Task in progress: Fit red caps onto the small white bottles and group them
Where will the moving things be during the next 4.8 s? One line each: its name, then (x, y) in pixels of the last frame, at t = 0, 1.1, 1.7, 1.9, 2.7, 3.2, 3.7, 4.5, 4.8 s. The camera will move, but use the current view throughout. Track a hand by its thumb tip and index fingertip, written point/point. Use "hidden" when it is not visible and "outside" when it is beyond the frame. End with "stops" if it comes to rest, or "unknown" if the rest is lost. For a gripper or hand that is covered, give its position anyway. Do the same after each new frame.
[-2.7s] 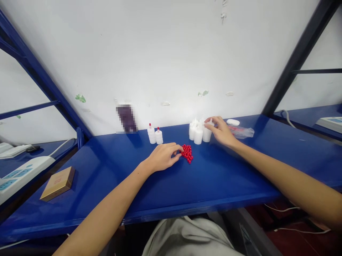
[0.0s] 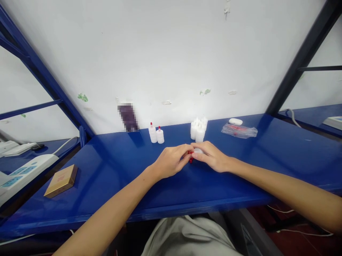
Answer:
stack of white nozzle tops: (198, 153) (203, 147) (200, 148) (200, 148) hidden hidden hidden (198, 150) (199, 155)
left hand: (190, 156)/(193, 155) (158, 127)/(158, 124) (187, 162)/(191, 160) (189, 161)/(194, 159) (191, 157)/(193, 156) (190, 154)/(194, 154) (191, 158)/(196, 153) (155, 145)/(157, 145) (156, 140)/(156, 137)
right hand: (190, 153)/(192, 158) (195, 142)/(196, 150) (194, 142)/(194, 149) (195, 142)/(194, 148) (190, 153)/(194, 162) (189, 151)/(195, 162) (188, 154)/(195, 162) (189, 155)/(189, 154) (194, 162)/(190, 160)

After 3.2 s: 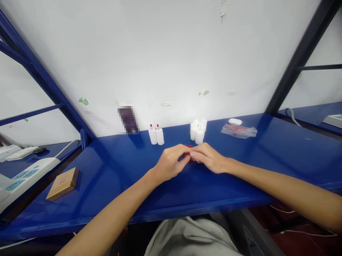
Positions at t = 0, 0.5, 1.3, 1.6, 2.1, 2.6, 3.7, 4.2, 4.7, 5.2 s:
white nozzle bottle top: hidden hidden hidden hidden hidden hidden (171, 146) (153, 145) stops
left hand: (190, 156)/(193, 156) (191, 159)/(196, 154) (155, 147)/(157, 146) (156, 141)/(156, 138) (186, 161)/(191, 154) (190, 159)/(191, 158) (168, 144)/(167, 145) (153, 140)/(151, 139) (191, 161)/(194, 159) (190, 161)/(191, 160)
right hand: (189, 153)/(195, 163) (188, 155)/(196, 163) (189, 156)/(189, 155) (194, 163)/(191, 162) (189, 157)/(191, 157) (185, 160)/(188, 156) (189, 153)/(187, 150) (195, 153)/(190, 154) (196, 146)/(194, 149) (197, 146)/(199, 155)

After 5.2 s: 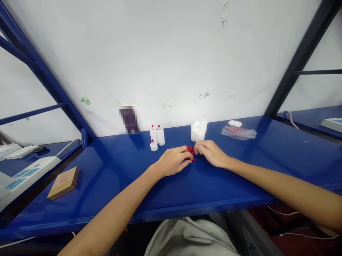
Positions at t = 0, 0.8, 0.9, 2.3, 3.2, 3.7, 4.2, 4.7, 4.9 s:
stack of white nozzle tops: (200, 154) (200, 161) (200, 162) hidden hidden hidden hidden (203, 154) (201, 156)
white nozzle bottle top: hidden (196, 157) (191, 155) (153, 142) stops
left hand: (191, 161)/(192, 161) (193, 157)/(190, 153) (195, 159)/(191, 156) (153, 139)/(153, 137) (192, 162)/(193, 156) (192, 162)/(193, 159) stops
right hand: (197, 146)/(199, 156) (191, 149)/(196, 165) (190, 150)/(190, 161) (195, 159)/(193, 155) (198, 152)/(195, 152) (197, 148)/(195, 151) (197, 148)/(195, 150) (200, 161)/(190, 150) (197, 164)/(186, 148)

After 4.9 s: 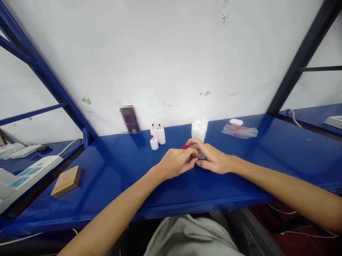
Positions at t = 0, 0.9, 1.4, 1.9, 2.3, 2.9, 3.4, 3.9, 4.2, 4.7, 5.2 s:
stack of white nozzle tops: (201, 155) (202, 161) (203, 164) (206, 124) (203, 123) hidden hidden hidden hidden hidden hidden
white nozzle bottle top: hidden hidden hidden (146, 131) (151, 135) (152, 137) stops
stack of white nozzle tops: hidden hidden (200, 135) (200, 135) (200, 135) (200, 135) (201, 144) (205, 153) (199, 153) (200, 160) (202, 155)
white nozzle bottle top: hidden hidden hidden hidden hidden hidden hidden (203, 145) (197, 151) (174, 139) (153, 128)
left hand: (194, 159)/(195, 159) (193, 159)/(197, 156) (197, 162)/(199, 160) (156, 131)/(155, 131) (153, 134)/(152, 134) (164, 136)/(155, 141) (192, 159)/(191, 158) (194, 155)/(195, 154) (191, 151)/(191, 149) (195, 158)/(197, 155) (154, 128)/(151, 128)
right hand: (198, 163)/(187, 147) (193, 154)/(185, 148) (196, 157)/(184, 152) (206, 128)/(204, 119) (203, 122)/(202, 120) (200, 126)/(199, 125) (199, 136)/(195, 133) (197, 144)/(197, 149) (191, 155)/(192, 158) (189, 152)/(197, 164) (192, 147)/(193, 158)

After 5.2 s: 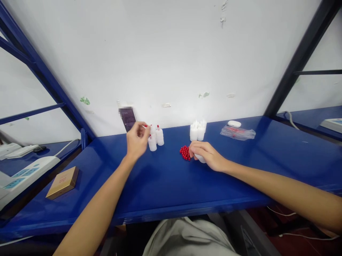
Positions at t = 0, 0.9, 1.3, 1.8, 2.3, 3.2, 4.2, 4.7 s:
white nozzle bottle top: (151, 129) (151, 136) stops
left hand: (152, 129)/(150, 129) (177, 152)/(180, 149) (187, 160)/(190, 158) (189, 156)/(191, 154) (190, 162)/(194, 161) (174, 151)/(176, 146) (188, 160)/(191, 159) (188, 162)/(191, 161)
right hand: (190, 149)/(192, 159) (190, 147)/(194, 158) (191, 144)/(195, 155) (188, 155)/(189, 161) (187, 158)/(187, 165) (190, 159)/(187, 158) (187, 158)/(189, 163) (188, 158)/(184, 163)

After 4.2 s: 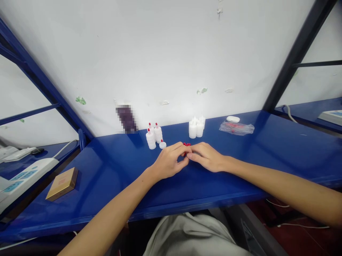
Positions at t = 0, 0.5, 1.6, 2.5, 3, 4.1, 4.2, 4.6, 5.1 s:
stack of white nozzle tops: hidden hidden hidden hidden (201, 151) hidden hidden (201, 144) (203, 150)
left hand: (187, 157)/(191, 156) (187, 159)/(191, 158) (161, 140)/(160, 137) (186, 158)/(189, 154) (189, 155)/(189, 154) (191, 157)/(192, 156) (189, 154)/(190, 152) (160, 135)/(160, 134) (162, 138)/(161, 131)
right hand: (186, 155)/(189, 160) (187, 155)/(183, 160) (192, 156)/(189, 155) (195, 146)/(195, 152) (196, 143)/(199, 153) (188, 152)/(188, 157) (188, 150)/(186, 153) (190, 147)/(191, 146) (199, 142)/(192, 145)

